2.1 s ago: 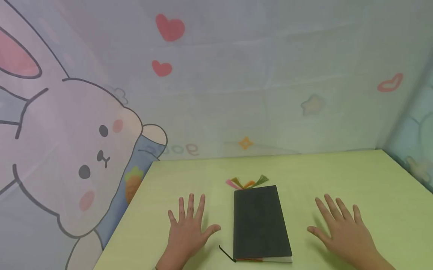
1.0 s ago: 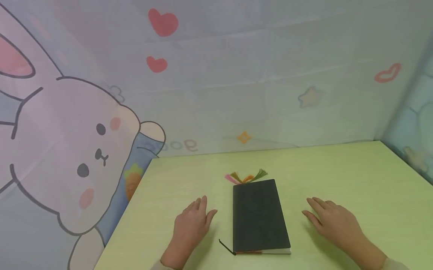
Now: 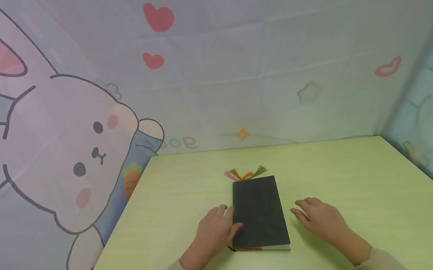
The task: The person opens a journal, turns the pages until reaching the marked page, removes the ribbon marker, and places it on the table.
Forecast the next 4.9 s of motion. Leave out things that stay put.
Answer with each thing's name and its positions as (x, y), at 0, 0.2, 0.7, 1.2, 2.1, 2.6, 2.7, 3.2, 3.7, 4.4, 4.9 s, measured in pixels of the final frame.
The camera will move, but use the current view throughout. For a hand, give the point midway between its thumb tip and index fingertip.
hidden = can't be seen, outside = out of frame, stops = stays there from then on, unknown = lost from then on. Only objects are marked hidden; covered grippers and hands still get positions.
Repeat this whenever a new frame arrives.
black hardcover journal: (259, 213) (259, 213) (259, 213) (259, 212) (256, 211) (252, 213) (249, 213) (238, 212) stops
left hand: (234, 212) (240, 216) (249, 225) (251, 228) (239, 219) (221, 214) (217, 213) (205, 219) (203, 227) (202, 232) (204, 233)
right hand: (288, 204) (283, 206) (276, 207) (275, 206) (272, 212) (271, 219) (271, 219) (270, 220) stops

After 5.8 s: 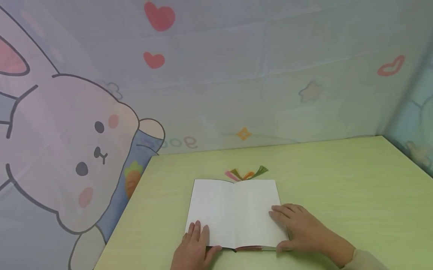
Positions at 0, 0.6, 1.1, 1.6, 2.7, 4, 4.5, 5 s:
left hand: (212, 231) (212, 231) (213, 230) (220, 228) (226, 216) (215, 223) (214, 224) (214, 227)
right hand: (268, 224) (267, 224) (264, 219) (255, 212) (252, 211) (265, 213) (269, 218) (270, 221)

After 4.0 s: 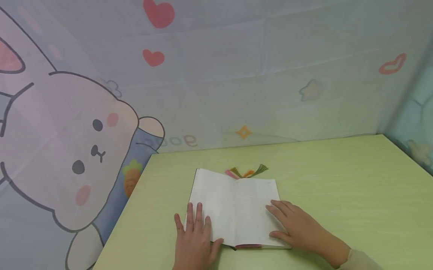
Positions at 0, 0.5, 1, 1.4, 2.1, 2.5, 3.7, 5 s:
right hand: (263, 215) (267, 219) (269, 222) (268, 222) (263, 214) (259, 212) (253, 210) (258, 207)

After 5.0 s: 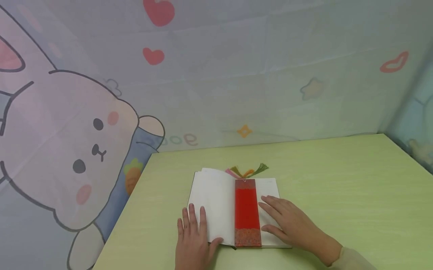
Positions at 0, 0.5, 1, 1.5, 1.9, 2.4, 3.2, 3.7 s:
red bookmark with pink tassel: (247, 211) (247, 211) (247, 211) (246, 212) (246, 212) (245, 213) (253, 212) (260, 210)
left hand: (212, 217) (215, 222) (215, 225) stops
right hand: (256, 210) (256, 207) (252, 203) (250, 202) (254, 199) (254, 200) (256, 198) (262, 195)

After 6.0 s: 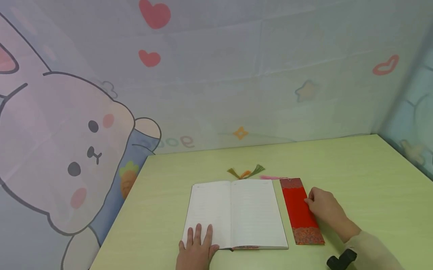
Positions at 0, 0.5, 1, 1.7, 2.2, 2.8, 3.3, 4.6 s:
left hand: (214, 230) (214, 230) (214, 230) (214, 230) (214, 229) (213, 229) (213, 229) (231, 222)
right hand: (301, 198) (297, 197) (286, 203) (271, 225) (268, 235) (268, 241) (265, 238) (248, 217)

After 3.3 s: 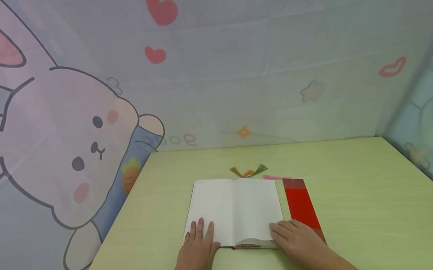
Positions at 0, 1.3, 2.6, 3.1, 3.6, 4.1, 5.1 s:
left hand: (215, 227) (233, 221) (222, 213) (218, 221) (219, 224) (218, 228) (217, 228)
right hand: (267, 237) (251, 216) (258, 220) (267, 233) (270, 236) (275, 237) (269, 224)

